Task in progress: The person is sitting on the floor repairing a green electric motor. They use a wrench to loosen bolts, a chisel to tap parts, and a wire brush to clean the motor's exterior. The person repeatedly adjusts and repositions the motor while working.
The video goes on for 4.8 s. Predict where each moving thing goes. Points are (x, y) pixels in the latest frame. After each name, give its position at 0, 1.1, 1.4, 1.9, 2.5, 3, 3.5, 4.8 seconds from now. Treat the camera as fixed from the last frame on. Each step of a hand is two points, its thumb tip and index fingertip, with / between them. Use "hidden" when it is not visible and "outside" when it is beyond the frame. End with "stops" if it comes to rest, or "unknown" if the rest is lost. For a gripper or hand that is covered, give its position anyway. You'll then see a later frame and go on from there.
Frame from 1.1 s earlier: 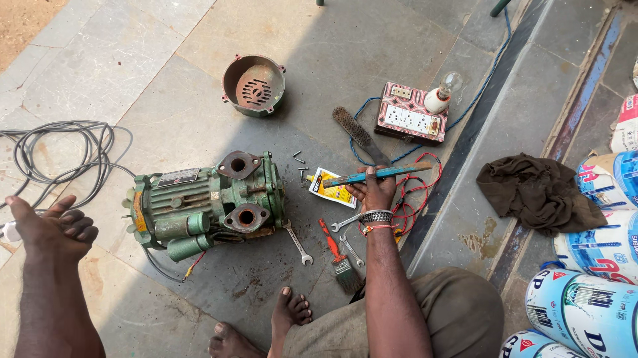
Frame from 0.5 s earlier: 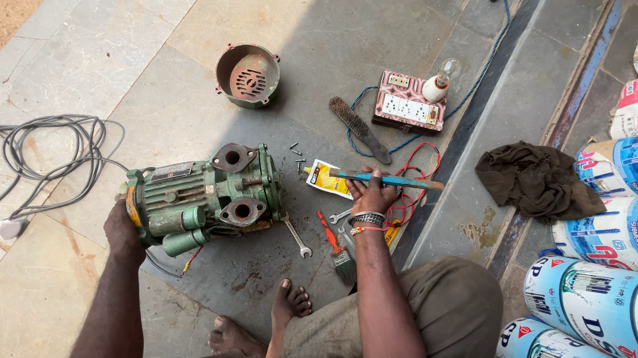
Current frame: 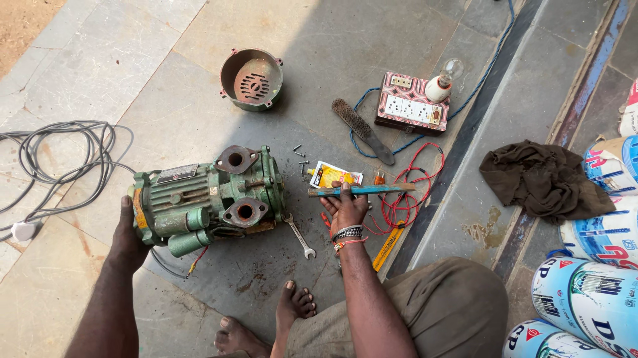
blue metal chisel: (361, 190) (386, 164) (334, 171) (356, 181) (365, 188) (345, 188) (361, 170) (334, 154)
left hand: (124, 194)/(153, 199) (118, 200)/(142, 205) (117, 199)/(143, 202) (16, 180)/(47, 177) (143, 188)/(122, 194) (125, 200)/(136, 202) (7, 192)/(41, 185) (134, 196)/(122, 199)
right hand: (344, 186)/(344, 185) (367, 157)/(369, 159) (316, 169)/(322, 166) (351, 174)/(350, 174) (356, 174)/(353, 173) (327, 178)/(328, 176) (363, 158)/(361, 158) (320, 143)/(321, 144)

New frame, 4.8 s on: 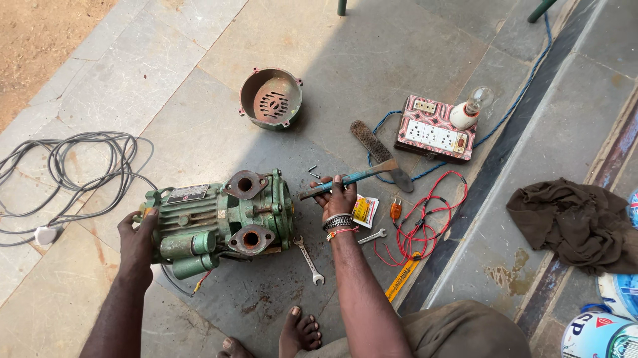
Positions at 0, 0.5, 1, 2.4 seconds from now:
blue metal chisel: (349, 180) (357, 191) (408, 201) (383, 200)
left hand: (148, 211)/(137, 212) (84, 202)/(119, 213) (141, 210)/(151, 212) (20, 192)/(80, 178)
right hand: (336, 167)/(337, 168) (340, 181)/(342, 180) (378, 182)/(378, 181) (366, 209)/(382, 196)

